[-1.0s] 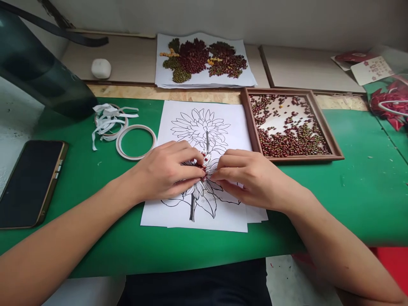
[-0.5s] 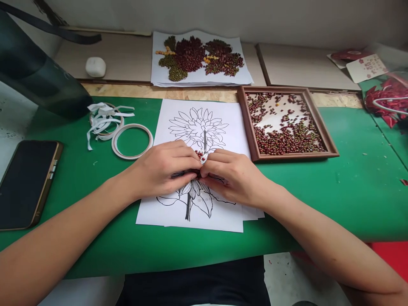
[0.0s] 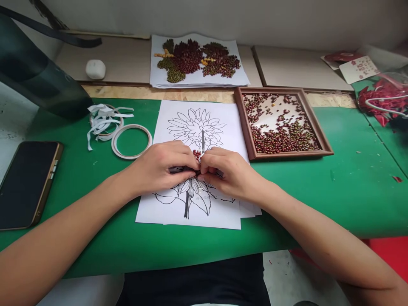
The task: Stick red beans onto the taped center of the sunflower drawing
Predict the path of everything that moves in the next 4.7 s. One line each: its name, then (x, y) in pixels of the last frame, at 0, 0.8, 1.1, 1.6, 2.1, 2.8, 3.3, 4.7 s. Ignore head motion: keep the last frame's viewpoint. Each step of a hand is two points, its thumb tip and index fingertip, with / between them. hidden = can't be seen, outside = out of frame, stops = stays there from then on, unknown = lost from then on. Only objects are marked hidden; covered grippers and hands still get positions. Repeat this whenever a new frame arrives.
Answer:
left hand: (194, 171)/(199, 173) (194, 175)/(200, 174) (195, 175)/(199, 175) (196, 170)/(199, 173) (196, 170)/(198, 175) (198, 174)/(199, 173) (211, 222)/(222, 161) (200, 175)/(200, 174)
right hand: (204, 174)/(206, 178) (201, 174)/(201, 177) (203, 171)/(201, 175) (205, 169)/(202, 177) (205, 170)/(202, 177) (201, 171)/(201, 174) (237, 132)/(230, 140) (293, 109)/(328, 76)

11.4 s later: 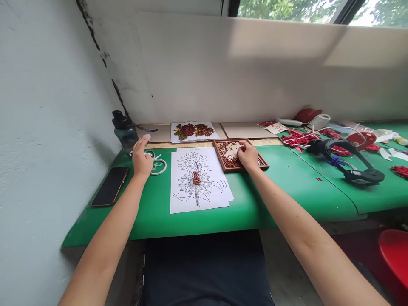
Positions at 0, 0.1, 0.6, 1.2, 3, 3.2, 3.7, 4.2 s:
left hand: (146, 155)/(150, 137) (146, 155)/(150, 137) (148, 150)/(149, 139) (149, 152)/(150, 143) (153, 153)/(154, 144) stops
right hand: (240, 150)/(238, 143) (241, 151)/(238, 143) (239, 151)/(238, 142) (236, 147)/(240, 142) (228, 150)/(230, 146) (231, 149)/(233, 145) (243, 147)/(239, 142) (238, 148)/(230, 144)

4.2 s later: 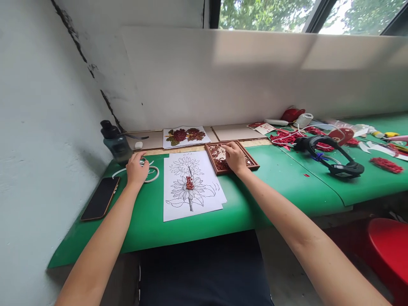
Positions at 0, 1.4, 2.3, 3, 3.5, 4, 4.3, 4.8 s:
left hand: (146, 161)/(147, 153) (182, 174)/(183, 173) (183, 176)/(183, 176) (182, 181)/(182, 182) (182, 181)/(182, 181) (182, 180)/(183, 179) stops
right hand: (228, 150)/(220, 147) (188, 171)/(184, 166) (192, 166)/(187, 162) (212, 175)/(211, 178) (214, 174)/(215, 176) (210, 172)/(212, 176) (208, 171)/(208, 175) (215, 159)/(215, 161)

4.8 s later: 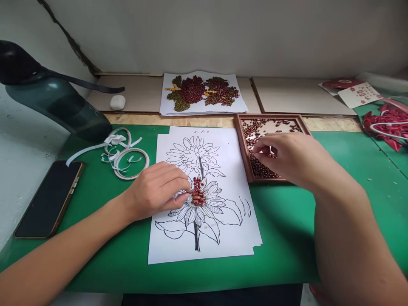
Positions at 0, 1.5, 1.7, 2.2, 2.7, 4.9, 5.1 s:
right hand: (255, 154)/(252, 158) (203, 189)/(198, 191) (201, 195)/(196, 195) (200, 194)/(197, 195) (200, 193)/(198, 195) outside (213, 304)/outside

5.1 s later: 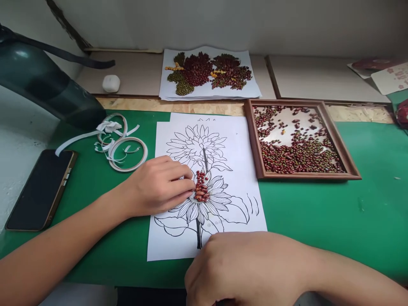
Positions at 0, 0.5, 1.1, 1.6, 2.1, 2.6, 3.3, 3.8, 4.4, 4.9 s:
sunflower line drawing sheet: (200, 181) (200, 181) (200, 181) (200, 181) (200, 181) (201, 187) (209, 186) stops
left hand: (189, 188)/(192, 188) (191, 193)/(191, 193) (193, 195)/(193, 194) (192, 193)/(190, 195) (192, 196)/(195, 195) (196, 213)/(210, 202) (198, 207)/(211, 205) (190, 193)/(197, 197) (192, 196)/(198, 201) (187, 193)/(194, 197)
right hand: outside (208, 299)/outside outside outside unknown

